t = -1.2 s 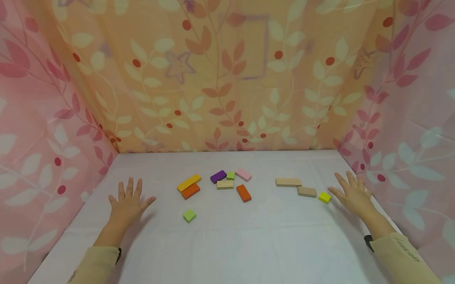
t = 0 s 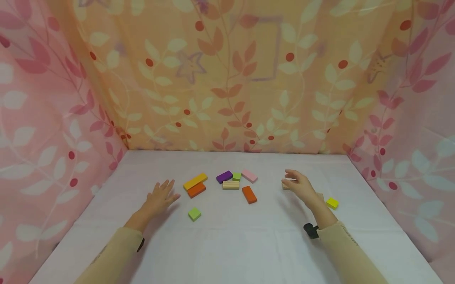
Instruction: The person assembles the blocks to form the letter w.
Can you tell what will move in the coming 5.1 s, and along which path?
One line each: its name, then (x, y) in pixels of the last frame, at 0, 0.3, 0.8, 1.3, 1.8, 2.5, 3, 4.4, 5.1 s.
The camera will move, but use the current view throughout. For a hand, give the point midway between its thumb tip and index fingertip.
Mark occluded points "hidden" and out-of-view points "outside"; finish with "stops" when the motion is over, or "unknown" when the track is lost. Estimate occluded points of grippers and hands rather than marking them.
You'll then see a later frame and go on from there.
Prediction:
long yellow block: (196, 181) (196, 181) (196, 181) (196, 181) (196, 181) (197, 181) (197, 181) (189, 183) (202, 199)
orange block: (197, 190) (197, 190) (197, 190) (197, 190) (197, 190) (204, 188) (209, 191) stops
left hand: (174, 189) (180, 188) (188, 186) (188, 189) (188, 189) (188, 187) (190, 188) (183, 193) (202, 205)
right hand: (283, 176) (261, 175) (226, 178) (202, 185) (201, 190) (207, 191) (212, 193) (207, 186) (206, 186)

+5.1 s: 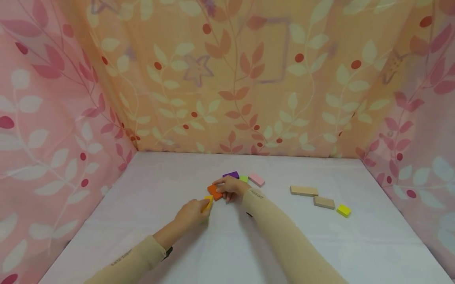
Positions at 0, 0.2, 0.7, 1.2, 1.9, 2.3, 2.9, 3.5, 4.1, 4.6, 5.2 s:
long yellow block: (208, 203) (215, 209) (217, 218) (222, 213) (224, 210) stops
left hand: (208, 208) (214, 218) (217, 221) (221, 219) (223, 215) (223, 216) (213, 208) (206, 197) (209, 198) (207, 196) (205, 192)
right hand: (213, 188) (213, 189) (213, 189) (213, 189) (213, 189) (213, 189) (217, 187) (219, 194) (220, 200) (207, 217) (199, 228)

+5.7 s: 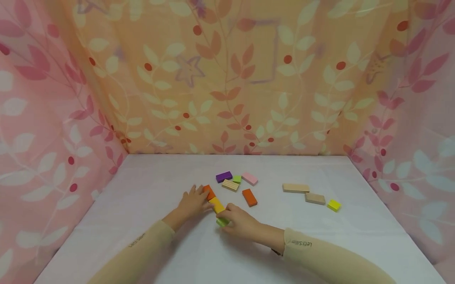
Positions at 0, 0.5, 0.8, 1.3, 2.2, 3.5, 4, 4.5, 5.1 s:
small green square block: (223, 222) (243, 212) (242, 215) (239, 217) (235, 220) stops
orange block: (250, 197) (250, 197) (250, 197) (250, 197) (250, 197) (250, 197) (248, 195) (245, 200) (243, 207)
right hand: (218, 226) (237, 218) (237, 220) (235, 222) (232, 225) (245, 195) (245, 197) (244, 197) (242, 205)

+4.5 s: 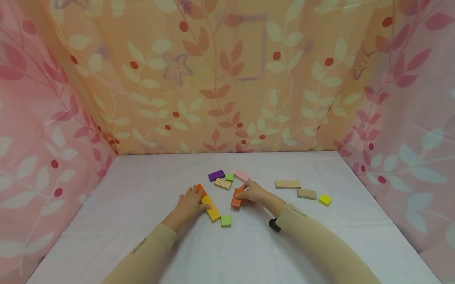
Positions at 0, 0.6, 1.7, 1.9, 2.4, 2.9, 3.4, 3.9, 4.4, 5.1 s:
orange block: (237, 198) (235, 205) stops
striped wooden block: (223, 184) (223, 184) (223, 184) (223, 184) (223, 184) (224, 185) (234, 180) (238, 187) (238, 188) (239, 191)
right hand: (236, 196) (235, 203) (235, 205) (234, 201) (227, 187) (228, 188) (237, 177) (239, 181) (239, 187) (240, 190)

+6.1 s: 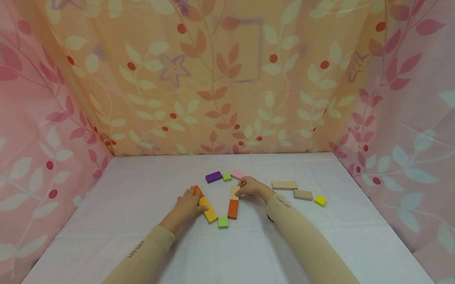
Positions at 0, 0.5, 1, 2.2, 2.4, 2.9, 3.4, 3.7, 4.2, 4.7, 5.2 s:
small green square block: (227, 177) (227, 177) (227, 177) (242, 181) stops
right hand: (235, 192) (232, 180) (226, 177) (242, 183) (242, 184) (242, 185) (243, 185) (242, 181) (226, 174) (216, 176) (219, 178)

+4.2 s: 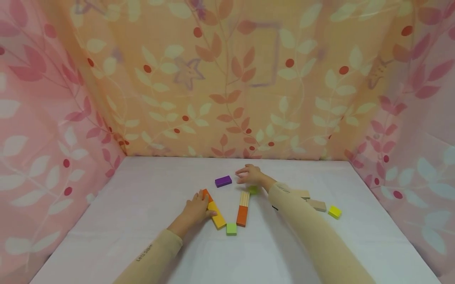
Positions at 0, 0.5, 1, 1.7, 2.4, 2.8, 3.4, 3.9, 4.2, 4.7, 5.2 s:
purple block: (223, 181) (223, 181) (225, 183) (245, 177) (269, 199) (268, 208) (265, 202) stops
right hand: (236, 178) (226, 180) (229, 183) (249, 181) (271, 205) (269, 209) (264, 203) (263, 201) (263, 201) (260, 182) (244, 176)

